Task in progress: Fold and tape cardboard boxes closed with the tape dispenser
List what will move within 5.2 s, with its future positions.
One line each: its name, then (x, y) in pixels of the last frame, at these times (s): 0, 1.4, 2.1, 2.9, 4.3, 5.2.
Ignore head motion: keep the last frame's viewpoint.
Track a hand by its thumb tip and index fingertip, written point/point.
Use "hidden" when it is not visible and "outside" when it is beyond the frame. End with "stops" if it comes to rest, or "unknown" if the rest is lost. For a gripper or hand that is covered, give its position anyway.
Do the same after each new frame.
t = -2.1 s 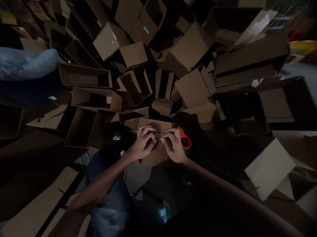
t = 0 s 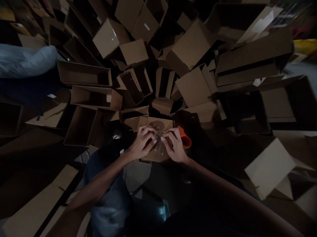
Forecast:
left hand: (156, 140)/(155, 142) (156, 137)/(155, 139) (155, 135)/(154, 136) stops
right hand: (163, 138)/(162, 139) (157, 149)/(165, 121) (155, 157)/(169, 122) (155, 152)/(170, 122) (153, 145)/(171, 121) (152, 163)/(167, 125)

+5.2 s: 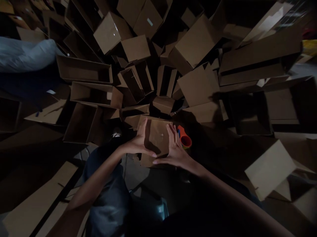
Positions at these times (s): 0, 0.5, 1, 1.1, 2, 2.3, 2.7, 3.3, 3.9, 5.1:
small brown cardboard box: (158, 143) (158, 147) (158, 148) stops

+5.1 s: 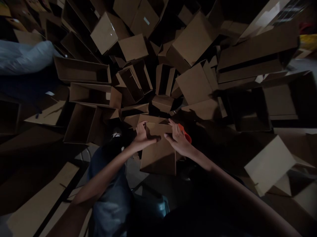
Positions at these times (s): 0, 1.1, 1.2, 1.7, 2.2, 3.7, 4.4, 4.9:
small brown cardboard box: (158, 148) (158, 149) (158, 149) (158, 151) (159, 150) (158, 147) (158, 147) (164, 133)
left hand: (159, 138)/(148, 123) (159, 139)/(148, 124) (159, 139)/(148, 123) (156, 147)/(149, 119) (157, 156)/(154, 120) (157, 140)/(147, 117) unknown
right hand: (164, 134)/(167, 117) (158, 142)/(166, 120) (158, 142)/(167, 119) (159, 143)/(165, 120) (160, 141)/(166, 117) (162, 136)/(167, 116) (160, 136)/(167, 118) (170, 124)/(179, 115)

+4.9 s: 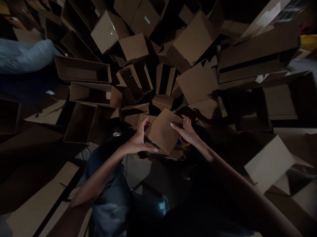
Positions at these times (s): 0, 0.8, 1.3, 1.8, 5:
small brown cardboard box: (164, 132) (164, 130) (160, 123) (161, 129) (159, 123)
left hand: (158, 149)/(148, 116) (158, 140)/(146, 116) (154, 129)/(148, 126) (145, 122)/(143, 119) (165, 153)/(166, 148)
right hand: (170, 123)/(179, 115) (176, 119)/(185, 112) (176, 126)/(166, 128) (187, 117)/(178, 121) unknown

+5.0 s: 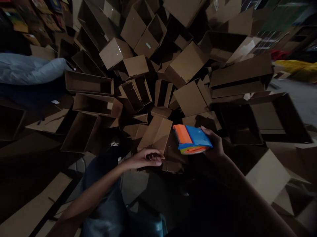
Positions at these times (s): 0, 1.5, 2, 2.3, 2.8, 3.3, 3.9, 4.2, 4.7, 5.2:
blue and orange tape dispenser: hidden (167, 156) (170, 159) (168, 156) (164, 153) (161, 153) (165, 150) (182, 149) (187, 146) (192, 134)
left hand: (162, 164)/(164, 159) (152, 161)/(152, 163) (154, 183)/(160, 173) (153, 152)/(156, 166) (149, 143)/(148, 158) (149, 145)/(143, 151) (142, 142)/(135, 148) (132, 139)/(122, 148) (122, 136)/(111, 145) (128, 153)/(124, 164)

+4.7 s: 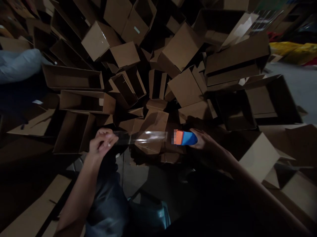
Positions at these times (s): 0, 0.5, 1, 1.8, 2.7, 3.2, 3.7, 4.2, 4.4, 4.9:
blue and orange tape dispenser: (184, 138) (188, 124) (181, 115) (166, 114) (157, 114) stops
left hand: (114, 133)/(103, 145) (123, 151)/(119, 162) (134, 166)/(127, 179) (135, 167)/(133, 181) (133, 183)/(137, 195) (131, 184)/(136, 197) (129, 187)/(136, 199) (124, 185)/(130, 197) stops
right hand: (186, 143)/(186, 134) (193, 125)/(192, 118) (190, 113)/(185, 102) (178, 110)/(168, 97) (165, 113)/(157, 100) (167, 113)/(159, 100) (165, 115)/(158, 101) (164, 117)/(161, 103) (163, 113)/(163, 102) (156, 116)/(161, 111)

